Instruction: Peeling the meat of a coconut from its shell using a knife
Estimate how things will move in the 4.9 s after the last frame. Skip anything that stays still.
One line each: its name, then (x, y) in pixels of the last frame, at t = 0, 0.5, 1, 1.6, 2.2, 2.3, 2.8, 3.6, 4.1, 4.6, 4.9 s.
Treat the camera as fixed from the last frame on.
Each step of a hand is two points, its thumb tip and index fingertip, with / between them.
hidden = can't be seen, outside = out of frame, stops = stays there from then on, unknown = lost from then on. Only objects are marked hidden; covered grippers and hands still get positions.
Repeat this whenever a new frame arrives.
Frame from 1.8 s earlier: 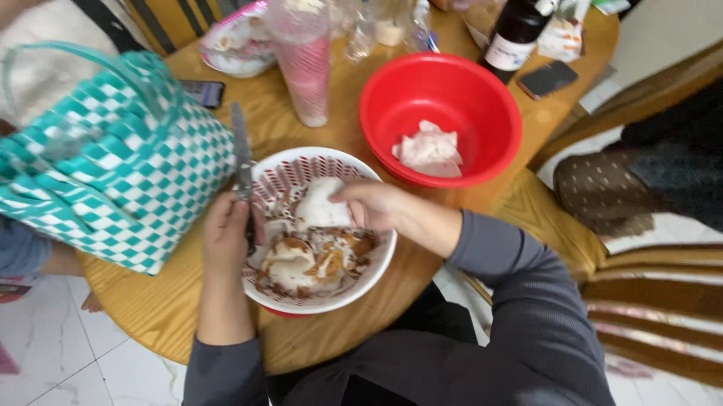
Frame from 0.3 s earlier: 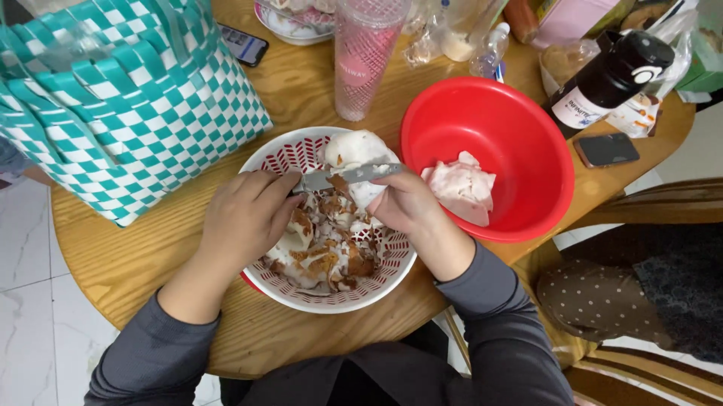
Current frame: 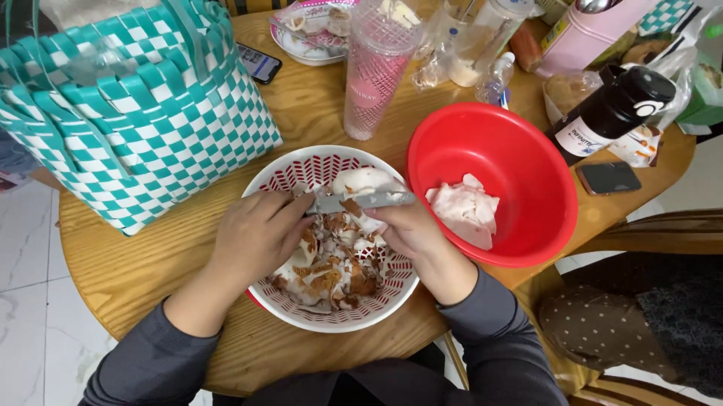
black-handled kitchen knife: (324, 204) (319, 198) (314, 195) (311, 198) (322, 206) (318, 204) (318, 203) (305, 200) (314, 207) (329, 216) (331, 220)
left hand: (307, 215)/(311, 197) (302, 213)/(302, 194) (301, 211)/(299, 191) (299, 215)/(298, 197) (306, 217)/(305, 200) (305, 215)/(304, 197) (304, 217)/(304, 197) (294, 213)/(297, 197) (303, 220)/(303, 203) (318, 225)/(319, 209) (318, 227)/(321, 211)
right hand: (364, 209)/(362, 180) (365, 202)/(367, 178) (357, 216)/(358, 192) (370, 203)/(367, 180) (374, 207)/(368, 166) (375, 206)/(366, 161) (376, 208)/(366, 156) (375, 217)/(373, 177) (379, 179)/(361, 170) (394, 164)/(364, 163) (378, 173)/(345, 175)

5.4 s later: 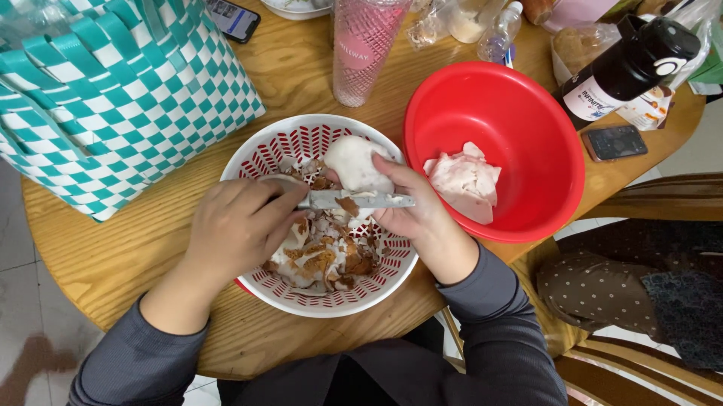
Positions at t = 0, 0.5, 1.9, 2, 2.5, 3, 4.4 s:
black-handled kitchen knife: (316, 200) (297, 179) (303, 179) (300, 178) (301, 185) (214, 229) (330, 177)
white piece of coconut meat: (360, 166) (364, 169) (367, 158) (370, 157) (377, 148) (383, 145) (376, 142)
left hand: (306, 207)/(305, 192) (280, 194)/(282, 173) (285, 190)/(285, 173) (282, 188)/(282, 169) (287, 198)/(287, 178) (196, 230)/(196, 238) (299, 201)/(324, 175)
right hand: (372, 152)/(337, 154) (383, 144)/(350, 142) (395, 140)/(358, 137) (399, 139)/(364, 133) (406, 135)/(372, 128) (412, 138)/(380, 120) (379, 163)/(378, 140)

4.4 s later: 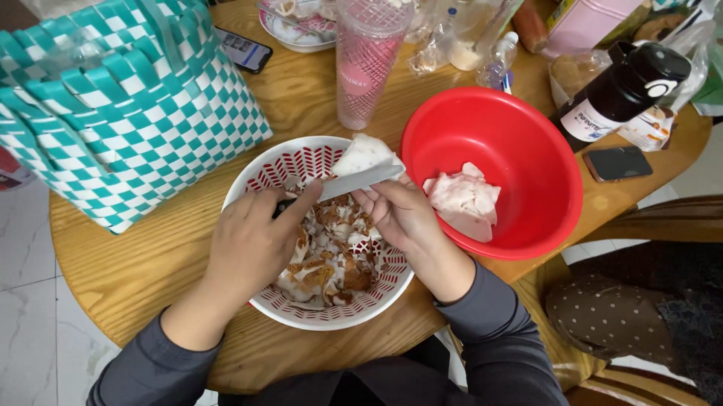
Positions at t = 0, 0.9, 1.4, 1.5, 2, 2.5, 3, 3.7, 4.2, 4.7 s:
black-handled kitchen knife: (321, 193) (305, 197) (298, 198) (290, 192) (304, 203) (302, 202) (299, 203) (299, 208) (287, 201) (303, 213)
white piece of coconut meat: (368, 161) (361, 170) (350, 185) (350, 184) (355, 177) (351, 183) (365, 177) (353, 190) (352, 193) (340, 201)
left hand: (291, 214)/(315, 191) (285, 211)/(285, 206) (280, 211)/(277, 209) (274, 208)/(270, 203) (282, 215)/(284, 215) (282, 216)/(283, 213) (277, 214)/(278, 210) (276, 215)/(275, 213) (268, 215)/(264, 210) (285, 221)/(286, 217)
right hand: (370, 181)/(371, 159) (359, 194)/(359, 168) (347, 209)/(348, 184) (345, 203)/(347, 177) (346, 198)/(354, 177) (345, 210)/(346, 184) (354, 203)/(363, 178) (347, 217)/(354, 186) (348, 223)/(352, 192) (325, 230)/(331, 194)

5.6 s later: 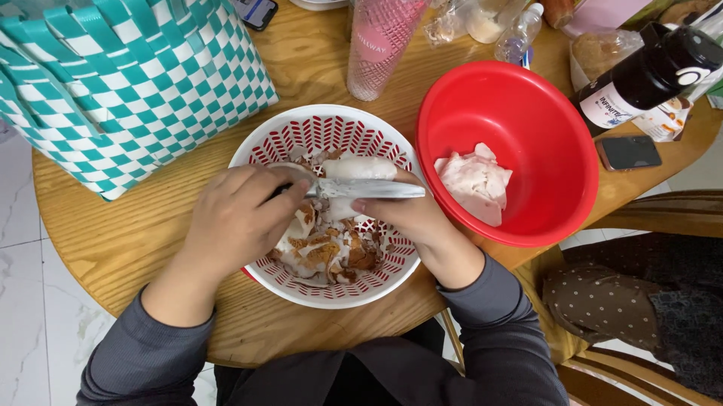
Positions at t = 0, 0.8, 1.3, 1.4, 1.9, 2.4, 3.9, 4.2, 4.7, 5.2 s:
black-handled kitchen knife: (321, 188) (307, 170) (314, 175) (317, 178) (319, 183) (321, 185) (323, 188) (321, 181) (325, 181) (320, 174)
white piece of coconut meat: (357, 180) (366, 181) (361, 178) (364, 163) (363, 163) (355, 172) (358, 179) (348, 190) (360, 191) (368, 166)
left hand: (299, 195)/(304, 188) (292, 184)/(289, 173) (297, 187)/(296, 177) (303, 189)/(301, 182) (303, 193)/(301, 188) (296, 194)/(303, 187) (305, 195)/(305, 188) (305, 192)/(305, 184) (310, 193)/(312, 183) (301, 185)/(300, 175)
right hand: (354, 208)/(351, 172) (354, 198)/(356, 168) (357, 195)/(355, 170) (368, 189)/(373, 162) (364, 190)/(371, 159) (356, 196)/(359, 164) (360, 199)/(361, 165) (357, 207)/(354, 172) (370, 179)/(356, 158) (391, 153)/(367, 146)

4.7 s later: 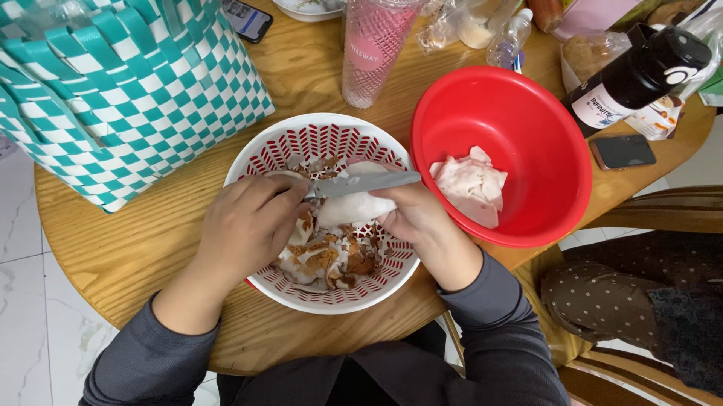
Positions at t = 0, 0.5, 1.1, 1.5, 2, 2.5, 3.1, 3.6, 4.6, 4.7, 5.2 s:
black-handled kitchen knife: (321, 188) (315, 181) (322, 189) (324, 191) (322, 187) (315, 181) (317, 187) (315, 192) (297, 194) (287, 186) (295, 182)
white piece of coconut meat: (356, 197) (363, 172) (363, 175) (356, 181) (358, 179) (364, 177) (367, 173) (357, 184) (342, 204) (343, 205) (348, 199)
left hand: (306, 200)/(307, 190) (297, 193)/(296, 183) (306, 198)/(308, 190) (304, 200)/(307, 194) (302, 195)/(306, 192) (293, 196)/(295, 189) (299, 196)/(301, 192) (293, 201)/(297, 192) (286, 198)/(286, 193) (275, 193)/(275, 186) (282, 191)/(276, 183)
right hand: (366, 185)/(351, 164) (385, 159)/(362, 153) (371, 189)/(363, 170) (361, 197)/(351, 175) (362, 195)/(354, 173) (367, 192)/(358, 167) (374, 190)/(366, 168) (359, 200)/(352, 178) (342, 217)/(335, 192) (344, 216)/(336, 193) (350, 206)/(340, 182)

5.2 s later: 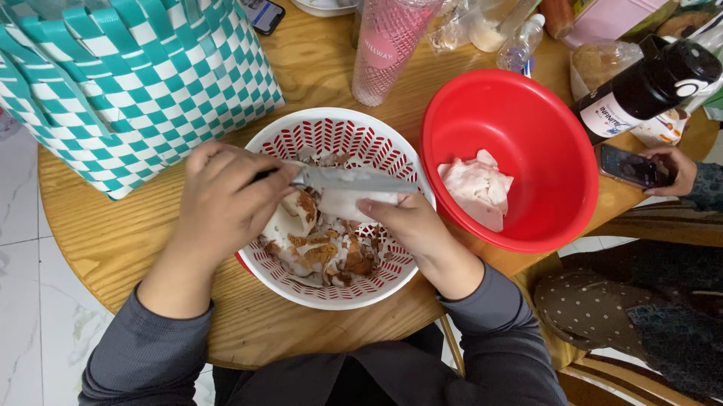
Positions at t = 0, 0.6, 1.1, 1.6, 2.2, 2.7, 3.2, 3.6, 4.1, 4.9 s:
black-handled kitchen knife: (310, 176) (320, 182) (314, 175) (299, 162) (317, 176) (330, 192) (332, 197) (341, 200) (326, 183) (317, 191)
white piece of coconut meat: (359, 195) (361, 187) (364, 186) (370, 186) (368, 189) (367, 179) (371, 176) (362, 184) (370, 183) (367, 190)
left hand: (296, 184)/(291, 176) (306, 189)/(306, 180) (297, 182)/(297, 172) (285, 172)/(282, 160) (302, 181)/(302, 172) (309, 200)/(314, 191) (314, 205)/(320, 199) (321, 208)/(327, 200) (306, 195)/(306, 186) (300, 197)/(301, 191)
right hand: (361, 202)/(352, 178) (360, 196)/(353, 170) (363, 198)/(360, 175) (372, 188)/(369, 164) (371, 195)/(363, 168) (362, 204)/(357, 174) (356, 206)/(360, 171) (358, 210)/(357, 177) (358, 198)/(351, 183) (357, 206)/(358, 173)

